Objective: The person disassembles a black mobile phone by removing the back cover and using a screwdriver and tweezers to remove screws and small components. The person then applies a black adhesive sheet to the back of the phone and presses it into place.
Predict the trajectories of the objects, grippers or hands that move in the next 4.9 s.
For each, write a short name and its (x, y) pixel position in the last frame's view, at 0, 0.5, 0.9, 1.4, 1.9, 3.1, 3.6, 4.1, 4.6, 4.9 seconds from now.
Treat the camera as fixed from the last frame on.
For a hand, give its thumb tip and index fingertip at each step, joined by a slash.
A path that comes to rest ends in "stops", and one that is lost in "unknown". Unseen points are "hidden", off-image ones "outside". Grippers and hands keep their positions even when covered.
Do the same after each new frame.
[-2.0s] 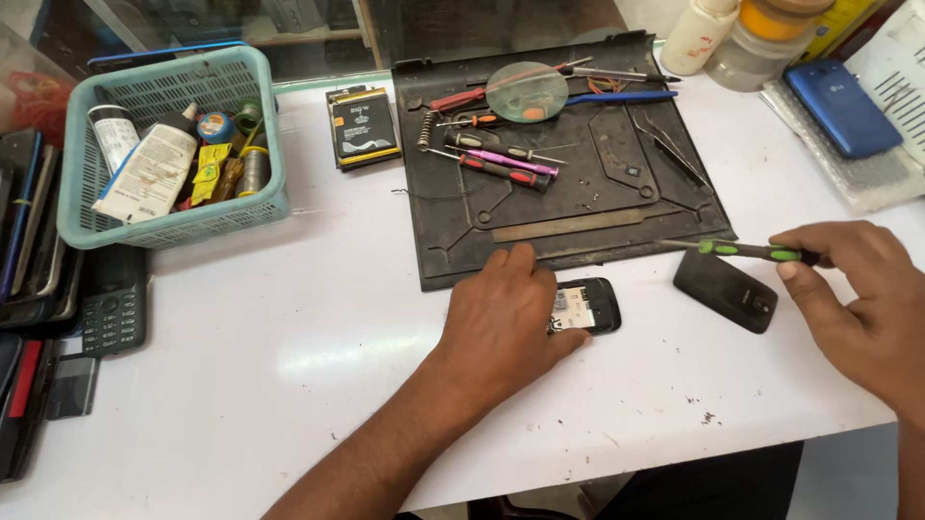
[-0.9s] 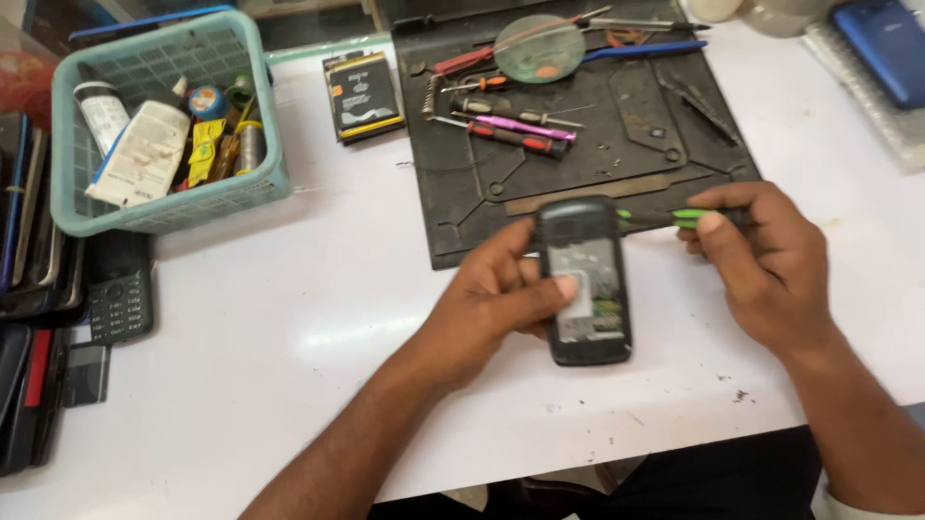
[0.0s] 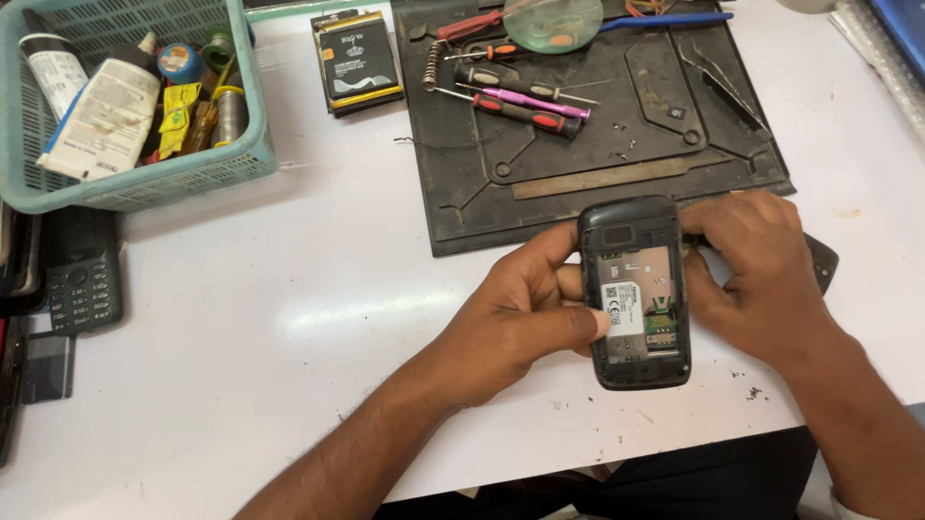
black mobile phone with open back: (634, 293) (613, 269) (569, 246) (551, 244) (561, 334) (529, 286) (528, 286) (532, 288) stops
green and black screwdriver: (687, 241) (667, 236) (642, 241) (631, 245) (631, 245) (673, 297) (672, 297) (684, 305) (686, 307) (674, 310)
left hand: (600, 317)/(623, 230) (583, 288)/(606, 221) (580, 253)/(574, 207) (551, 244)/(539, 199) (579, 285)/(600, 294) (535, 247)/(577, 206) (538, 249)/(576, 204) (544, 261)/(575, 205) (548, 265)/(576, 209) (548, 269)/(576, 210)
right hand: (692, 262)/(680, 233) (680, 262)/(666, 227) (669, 262)/(660, 236) (627, 316)/(624, 281) (623, 289)/(604, 267) (663, 316)/(658, 303) (665, 313)/(655, 305) (662, 330)/(672, 297) (652, 328)/(668, 303) (650, 325)/(652, 321)

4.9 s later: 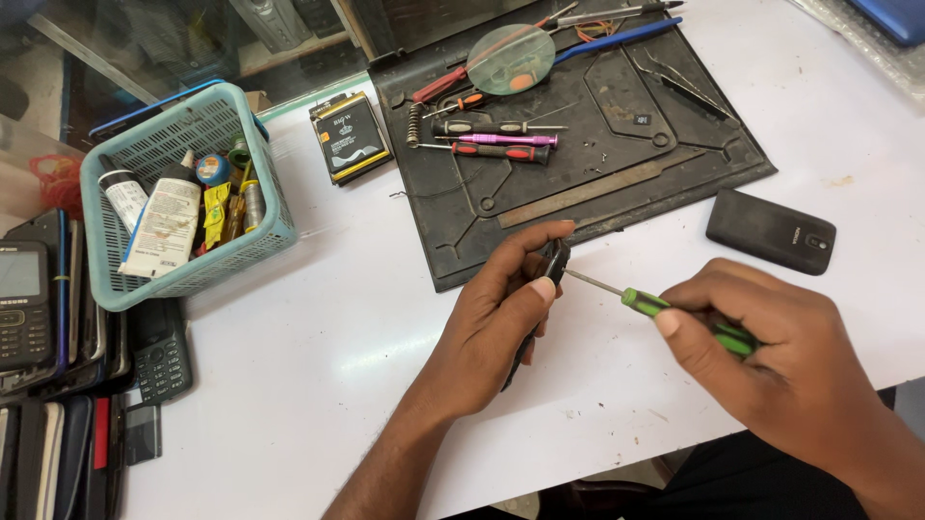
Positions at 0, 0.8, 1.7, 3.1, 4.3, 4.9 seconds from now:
black mobile phone with open back: (538, 312) (493, 261) (518, 282) (565, 330) stops
green and black screwdriver: (673, 313) (679, 299) (674, 256) (800, 249) (704, 325) (710, 329)
curved metal tweezers: (685, 88) (685, 88) (685, 88) (710, 261) (665, 316) (663, 317)
left hand: (542, 292)/(564, 229) (508, 293)/(464, 205) (514, 256)/(532, 231) (596, 372)/(575, 297) (589, 351)/(575, 275) (598, 350)/(581, 300)
right hand: (664, 330)/(668, 324) (660, 306)/(664, 287) (640, 270)/(638, 256) (756, 270)/(739, 259) (671, 332)/(675, 297) (672, 336)/(674, 302)

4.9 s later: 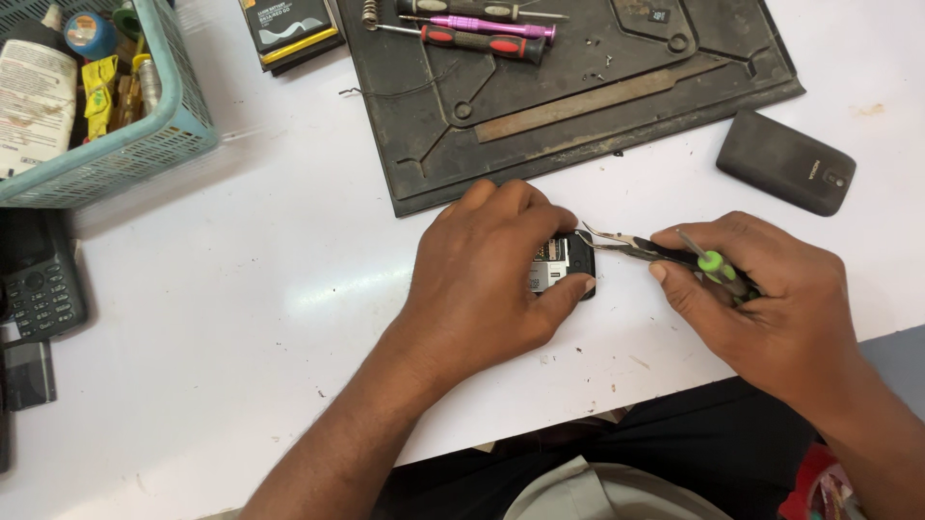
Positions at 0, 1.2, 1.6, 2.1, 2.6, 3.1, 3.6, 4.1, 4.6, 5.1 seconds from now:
black mobile phone with open back: (549, 266) (550, 265) (550, 265) (552, 264) (549, 264) (555, 271) (560, 264) (560, 264) (509, 292) (467, 307)
green and black screwdriver: (715, 267) (706, 284) (703, 272) (695, 266) (728, 256) (687, 222) (733, 191) (812, 172) (586, 289) (660, 249)
curved metal tweezers: (662, 253) (656, 255) (656, 254) (649, 264) (671, 242) (672, 229) (700, 236) (581, 155) (413, 307) (449, 369)
left hand: (580, 289)/(566, 232) (585, 293)/(567, 234) (584, 304)/(566, 234) (583, 306)/(564, 230) (595, 294)/(539, 206) (574, 310)/(556, 198) (600, 282)/(589, 205) (568, 203)/(555, 173) (451, 302)/(435, 268) (476, 359)/(465, 339)
right hand: (660, 276)/(666, 239) (656, 271)/(655, 248) (654, 265)/(653, 252) (646, 269)/(637, 270) (670, 261)/(668, 235) (655, 252)/(662, 214) (699, 226)/(700, 219) (765, 181)/(742, 183) (560, 332)/(566, 266) (631, 277)/(630, 265)

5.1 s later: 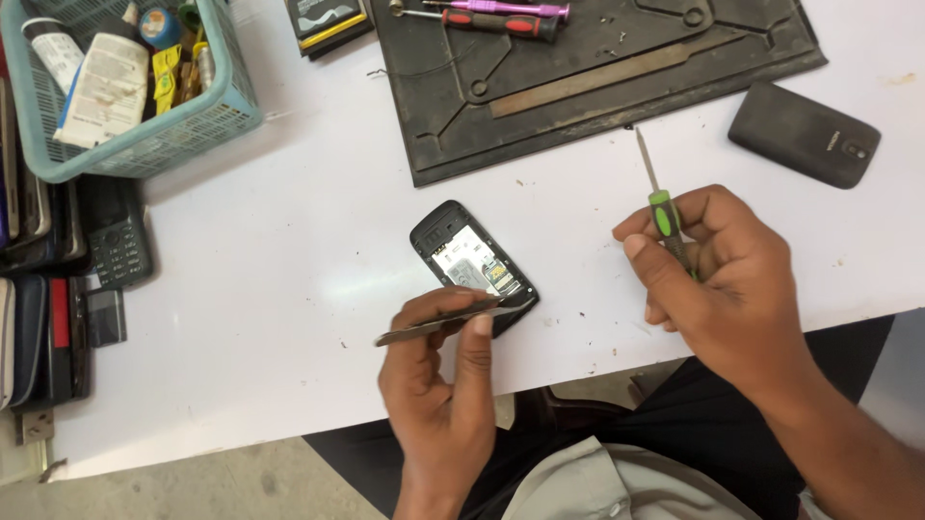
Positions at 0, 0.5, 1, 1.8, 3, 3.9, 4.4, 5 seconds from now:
green and black screwdriver: (666, 221) (651, 233) (642, 243) (635, 245) (634, 246) (624, 234) (609, 234) (589, 243)
curved metal tweezers: (451, 318) (488, 330) (497, 340) (504, 351) (502, 358) (495, 349) (504, 353) (506, 357)
left hand: (481, 317)/(471, 299) (512, 320)/(499, 310) (523, 319)/(511, 309) (526, 327)/(516, 314) (522, 328)/(512, 317) (517, 326)/(509, 317) (526, 327)/(514, 317) (526, 330)/(517, 319)
right hand: (636, 248)/(637, 238) (626, 255)/(629, 244) (620, 262)/(619, 249) (613, 264)/(614, 250) (620, 269)/(626, 242) (616, 247)/(634, 163) (603, 248)/(613, 164) (599, 277)/(604, 221)

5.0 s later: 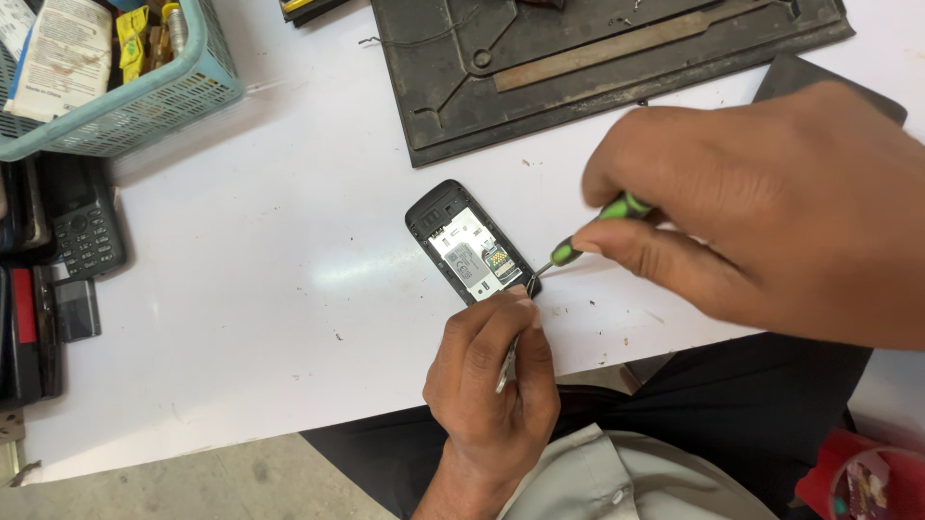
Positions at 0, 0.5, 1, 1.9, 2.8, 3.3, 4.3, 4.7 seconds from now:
green and black screwdriver: (600, 227) (581, 256) (594, 250) (585, 233) (577, 208) (610, 196) stops
curved metal tweezers: (512, 347) (507, 351) (504, 357) (499, 362) (464, 342) (401, 329) (410, 281) (556, 90)
left hand: (532, 318)/(524, 306) (532, 318)/(523, 311) (533, 321)/(520, 316) (530, 324)/(519, 322) (507, 320)/(486, 310) (448, 310)/(422, 296) (455, 271)/(440, 249) (565, 125)/(564, 106)
right hand: (612, 262)/(617, 203) (615, 290)/(611, 236) (605, 291)/(614, 234) (625, 230)/(613, 220) (600, 251)/(600, 223) (536, 285)/(550, 267) outside (597, 187)/(583, 148)

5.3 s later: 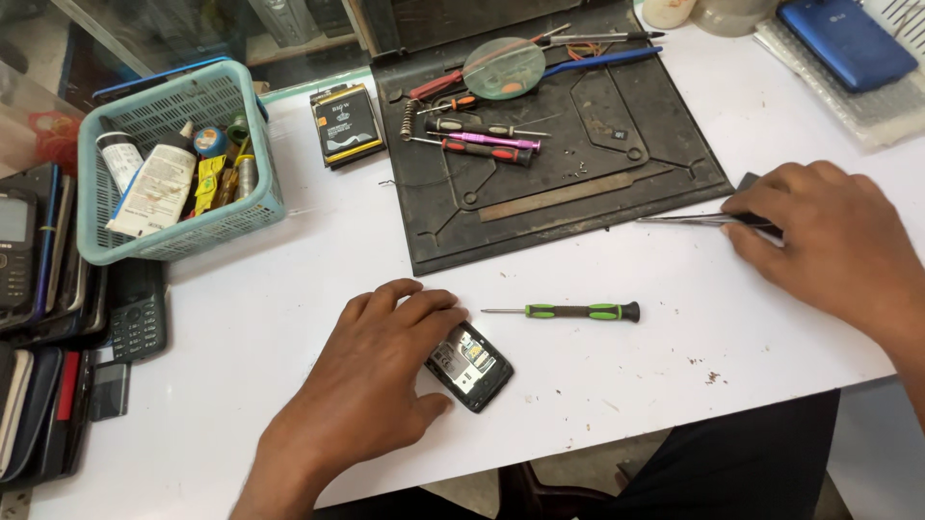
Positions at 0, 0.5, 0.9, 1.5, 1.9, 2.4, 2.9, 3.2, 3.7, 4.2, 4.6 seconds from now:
black mobile phone with open back: (460, 360) (459, 355) (457, 346) (493, 248) (529, 246) (507, 222) (517, 226) (523, 227) (550, 259) (547, 263) (555, 278)
curved metal tweezers: (715, 220) (708, 202) stops
black phone back cover: (759, 195) (759, 195) (793, 206) (813, 178) (652, 70) (634, 85) stops
left hand: (443, 399)/(467, 311) (444, 390)/(466, 324) (461, 386)/(455, 314) (500, 222)/(504, 212) (511, 248)/(521, 214) (488, 227)/(493, 194) (492, 233)/(496, 190) (508, 238)/(495, 188) (487, 233)/(493, 186) (485, 236)/(495, 193) (495, 240)/(513, 211)
right hand: (735, 233)/(745, 211) (770, 226)/(804, 171) (772, 229)/(820, 171) (786, 197)/(817, 181) (652, 86)/(649, 70) (595, 291)/(601, 250) (644, 233)/(647, 194) (563, 230)/(535, 246) (573, 241)/(531, 269) (569, 244)/(523, 264) (570, 243)/(543, 272)

